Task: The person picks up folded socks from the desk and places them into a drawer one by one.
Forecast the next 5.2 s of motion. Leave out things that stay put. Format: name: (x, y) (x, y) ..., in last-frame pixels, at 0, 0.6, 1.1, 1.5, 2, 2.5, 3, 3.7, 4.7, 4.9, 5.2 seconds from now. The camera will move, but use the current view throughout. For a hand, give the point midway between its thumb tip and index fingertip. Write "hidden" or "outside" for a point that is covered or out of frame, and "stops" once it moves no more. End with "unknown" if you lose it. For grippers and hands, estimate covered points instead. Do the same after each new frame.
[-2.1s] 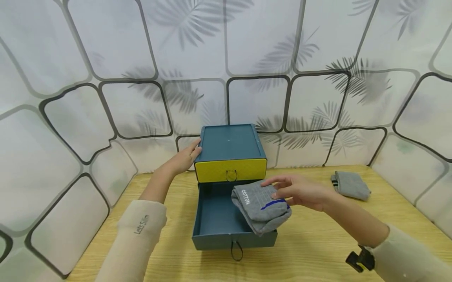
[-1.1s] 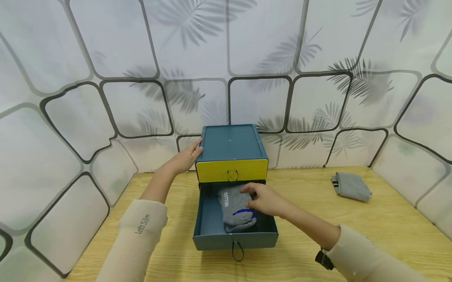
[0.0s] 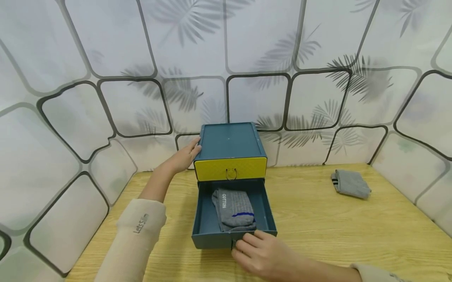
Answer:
blue plastic drawer: (232, 236) (231, 233) (231, 216) (230, 201) (230, 191) stops
yellow plastic drawer: hidden hidden hidden (223, 209) (223, 209) (223, 209) (227, 206) (228, 205) (232, 217) (233, 219) (233, 221)
right hand: (234, 257) (236, 249) (236, 229) (234, 211) (235, 198) (231, 206) (232, 209) (232, 206) (234, 227) (234, 230) (236, 235)

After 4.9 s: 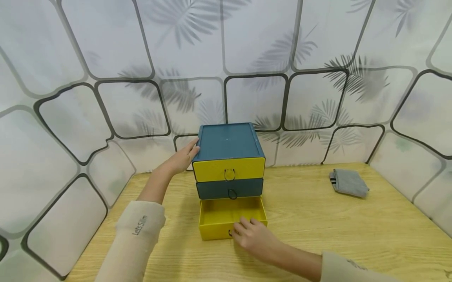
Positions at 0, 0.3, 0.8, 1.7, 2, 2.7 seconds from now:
yellow plastic drawer: (231, 220) (232, 222) (232, 229) (233, 236) stops
right hand: (233, 231) (234, 236) (233, 251) (231, 272) (234, 272) (299, 171)

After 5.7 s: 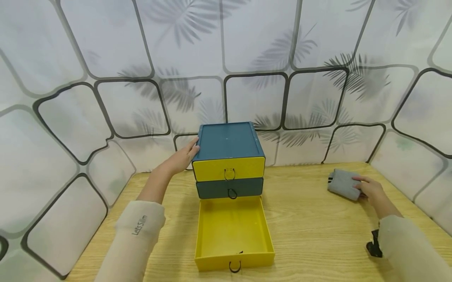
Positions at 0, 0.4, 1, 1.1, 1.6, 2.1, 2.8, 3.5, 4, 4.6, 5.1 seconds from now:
gray folded socks with black stripes: hidden hidden (336, 184) (334, 185) (321, 193) (304, 203) (260, 220) (238, 227) (236, 230) (235, 224) (235, 224)

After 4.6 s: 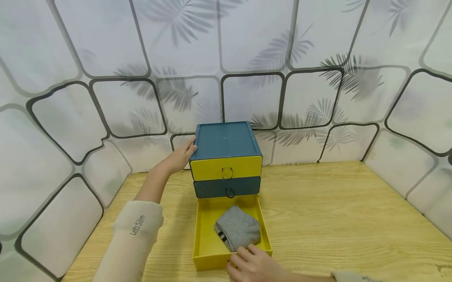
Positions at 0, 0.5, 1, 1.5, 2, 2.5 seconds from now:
yellow plastic drawer: (231, 236) (231, 234) (230, 225) (228, 217) (227, 210) hidden
right hand: (227, 270) (231, 260) (232, 236) (230, 221) (228, 210) unknown

